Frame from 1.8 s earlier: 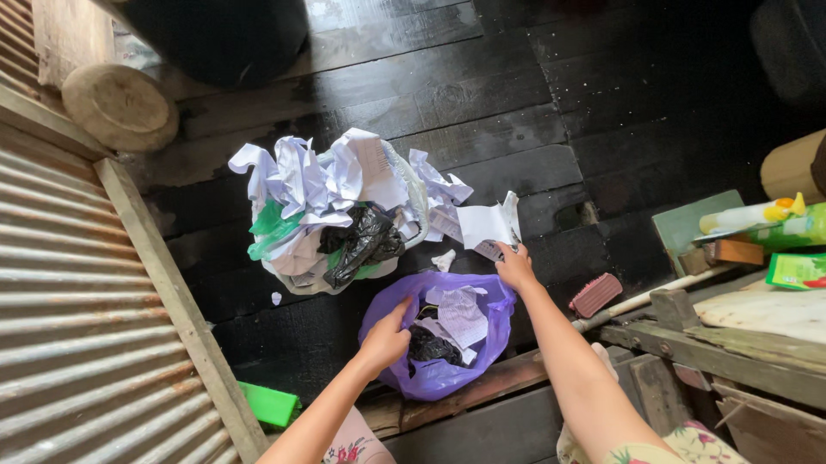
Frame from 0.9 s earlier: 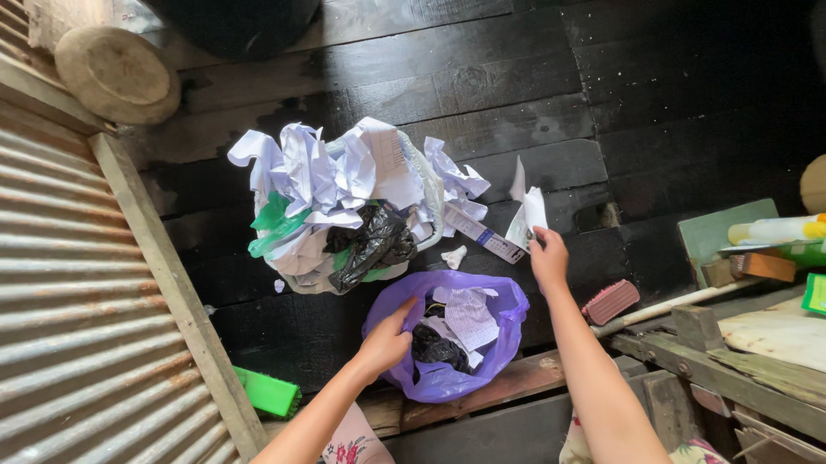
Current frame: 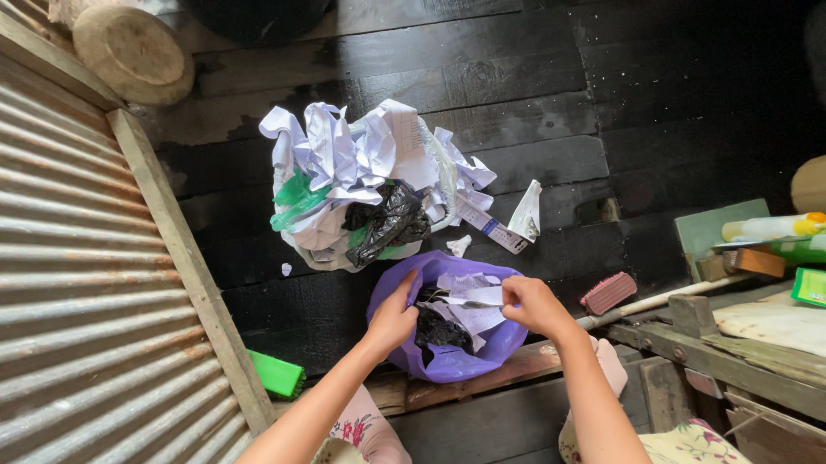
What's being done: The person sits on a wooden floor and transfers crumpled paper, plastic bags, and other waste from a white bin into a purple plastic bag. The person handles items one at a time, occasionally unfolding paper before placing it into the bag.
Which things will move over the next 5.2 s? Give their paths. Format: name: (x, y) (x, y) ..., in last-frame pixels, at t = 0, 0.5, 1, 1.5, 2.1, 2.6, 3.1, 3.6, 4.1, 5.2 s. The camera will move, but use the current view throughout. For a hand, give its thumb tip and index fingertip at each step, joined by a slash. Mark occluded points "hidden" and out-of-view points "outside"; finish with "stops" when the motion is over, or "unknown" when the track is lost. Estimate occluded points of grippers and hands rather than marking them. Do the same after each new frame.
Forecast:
white printed packet: (475, 298) (470, 295) (448, 298) (445, 283) stops
folded white paper piece: (527, 211) (527, 211) (527, 211) (529, 205) (524, 205) (533, 208) (450, 301) (444, 296) hidden (431, 304)
right hand: (507, 308)/(511, 303) (440, 326)/(432, 309) (441, 348)/(420, 323) (523, 227)/(526, 219) (525, 231)/(525, 223) (552, 233)/(558, 230) (479, 304)/(480, 283) (462, 310)/(459, 278) (431, 362)/(416, 322) (497, 249)/(490, 236)

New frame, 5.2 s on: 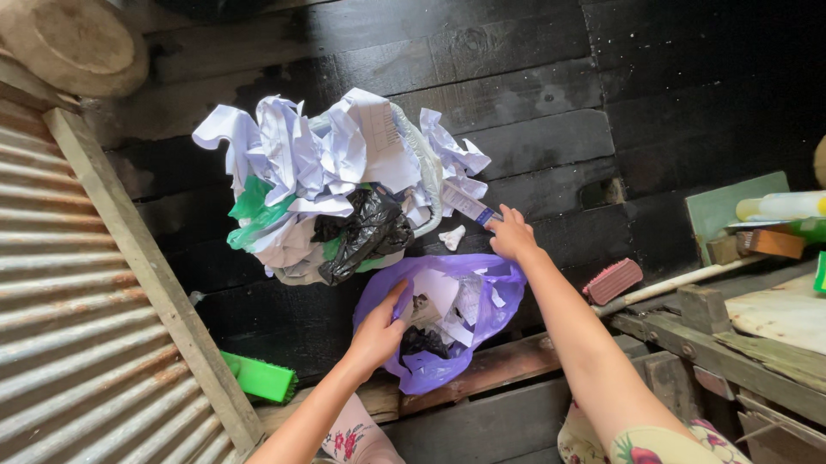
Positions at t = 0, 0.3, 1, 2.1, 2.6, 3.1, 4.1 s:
long flat toothpaste carton: (474, 209) (471, 209) (552, 210) (446, 302) (456, 289) (465, 279) (465, 279)
right hand: (494, 242)/(487, 228) (485, 244)/(480, 226) (528, 235)/(563, 215) (434, 336)/(414, 314) (430, 316)/(427, 306) (453, 257)/(449, 244) (456, 259)/(453, 237)

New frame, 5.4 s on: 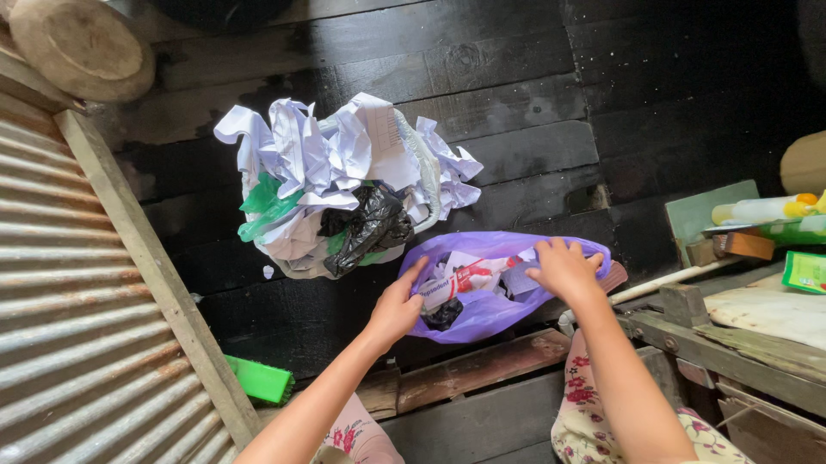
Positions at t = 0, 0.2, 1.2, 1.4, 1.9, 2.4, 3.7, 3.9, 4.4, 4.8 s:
purple plastic bag: (497, 284) (488, 281) (485, 281) (485, 283) (481, 287) (486, 283) (469, 284) (467, 283) (467, 285) (453, 285)
crumpled white paper: (460, 180) (460, 180) (463, 177) (466, 181) (493, 216) (451, 281) (451, 277) (456, 268) (441, 289) (441, 289)
crumpled white paper: (431, 135) (431, 135) (431, 135) (431, 135) (431, 135) (431, 135) (431, 135) (431, 135) (451, 131) (446, 135)
left hand: (418, 296)/(426, 252) (422, 296)/(427, 258) (407, 302)/(412, 266) (407, 302)/(411, 266) (413, 297)/(419, 261) (415, 296)/(420, 257) (420, 302)/(428, 263) (427, 300)/(436, 261) (415, 296)/(420, 257) (405, 301)/(408, 260)
right hand: (528, 276)/(537, 251) (513, 247)/(518, 235) (439, 210)/(435, 207) (454, 205)/(453, 200) (515, 239)/(522, 228) (485, 296)/(464, 272) (436, 326)/(427, 307) (441, 314)/(443, 307) (458, 187)/(457, 175) (458, 178)/(454, 166)

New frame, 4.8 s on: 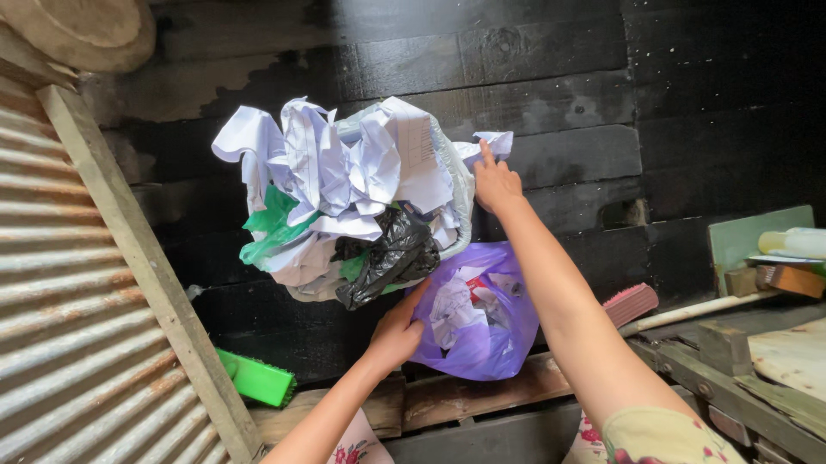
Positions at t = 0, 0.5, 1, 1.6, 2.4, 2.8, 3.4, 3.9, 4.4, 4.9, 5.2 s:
purple plastic bag: (472, 311) (478, 311) (480, 327) (488, 334) (476, 333) (469, 314) (469, 339) (468, 340) (463, 341) (472, 339) (470, 338)
crumpled white paper: (485, 148) (486, 158) (552, 313) (459, 337) (447, 324) (434, 315) (433, 398) (433, 398) (433, 398) hidden hidden
crumpled black plastic bag: (388, 253) (388, 253) (388, 253) (388, 253) (388, 253) (388, 253) (392, 262) (403, 274) (522, 338) (474, 352) (450, 333)
small green plastic scrap: (394, 282) (394, 282) (394, 282) (394, 282) (394, 282) (394, 282) (394, 282) (368, 310) outside stops
left hand: (418, 324)/(425, 278) (418, 323)/(426, 279) (434, 329)/(443, 283) (424, 346)/(424, 296) (403, 360)/(408, 304) (383, 344)/(378, 287) (397, 347)/(398, 298) (393, 345)/(394, 297) (392, 346)/(394, 294) (395, 351)/(397, 298) (392, 354)/(396, 300)
right hand: (485, 185)/(481, 171) (496, 188)/(511, 166) (526, 283)/(540, 262) (485, 305)/(472, 286) (443, 319)/(443, 288) (475, 307)/(482, 270) (434, 277)/(421, 230) (460, 267)/(456, 256) (568, 330)/(570, 318) (521, 333)/(517, 324) (470, 337)/(463, 321)

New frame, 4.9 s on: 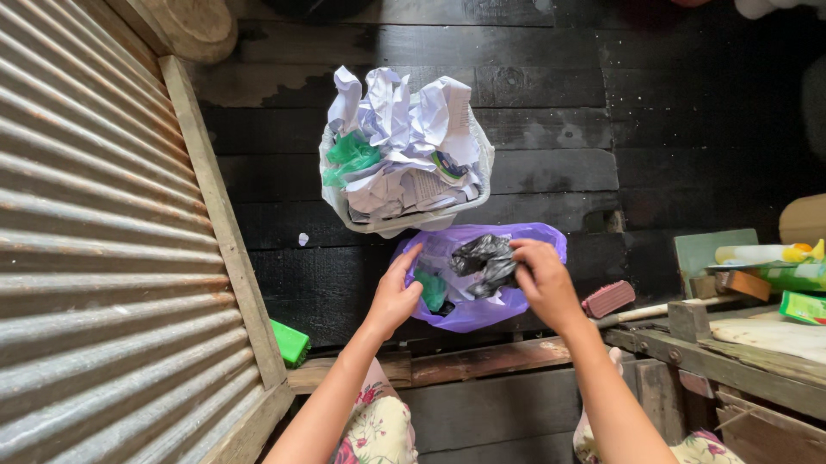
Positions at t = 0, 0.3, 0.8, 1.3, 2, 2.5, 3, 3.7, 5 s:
purple plastic bag: (480, 276) (478, 276) (477, 277) (476, 277) (475, 277) (474, 276) (462, 274) (469, 278) (468, 277)
crumpled black plastic bag: (487, 263) (463, 267) (465, 269) (459, 266) stops
crumpled white paper wad: (408, 161) (408, 161) (408, 161) (400, 165) (452, 265) (435, 284) hidden hidden hidden
crumpled printed paper sheet: (444, 115) (444, 115) (444, 115) (444, 115) (444, 115) (444, 115) (444, 115) (442, 111) (462, 266)
right hand: (520, 268)/(517, 258) (475, 287)/(470, 272) (470, 270)/(475, 264) (418, 171)/(420, 162) (497, 260)/(497, 253) (452, 309)/(440, 283) (427, 322)/(413, 314) (454, 136)/(456, 75) (496, 264)/(496, 245)

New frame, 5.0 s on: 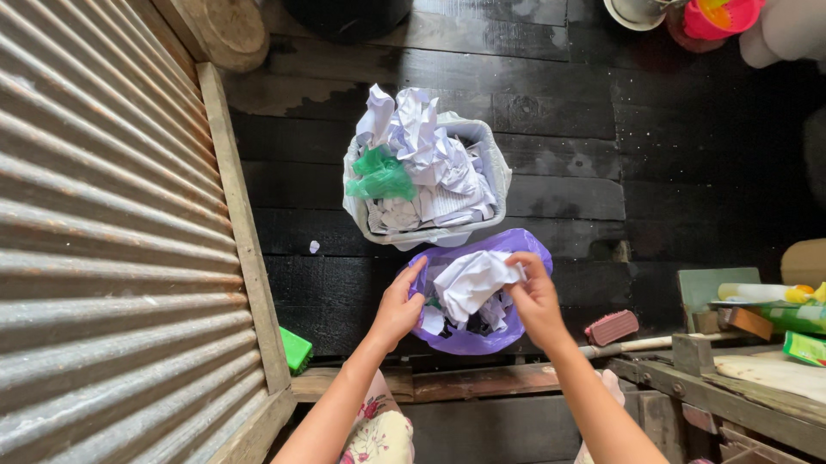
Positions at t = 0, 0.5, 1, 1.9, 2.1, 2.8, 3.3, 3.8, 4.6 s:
crumpled black plastic bag: (486, 277) (486, 277) (486, 277) (486, 277) (486, 277) (513, 270) (523, 272) stops
crumpled printed paper sheet: (474, 281) (448, 302) (441, 321) (446, 318) (445, 325) (461, 315) (457, 311) (454, 326) (488, 302)
left hand: (418, 299)/(425, 259) (420, 301)/(426, 261) (419, 302)/(428, 262) (441, 308)/(433, 303) (448, 311)/(436, 303) (436, 310)/(440, 305) (423, 288)/(415, 290) (450, 309)/(429, 310) (418, 308)/(425, 268)
right hand: (506, 282)/(508, 263) (471, 320)/(471, 309) (451, 326)/(445, 313) (456, 314)/(449, 302) (457, 311)/(453, 302) (493, 280)/(492, 280) (473, 294)/(476, 280) (453, 297)/(453, 294) (428, 329)/(418, 301)

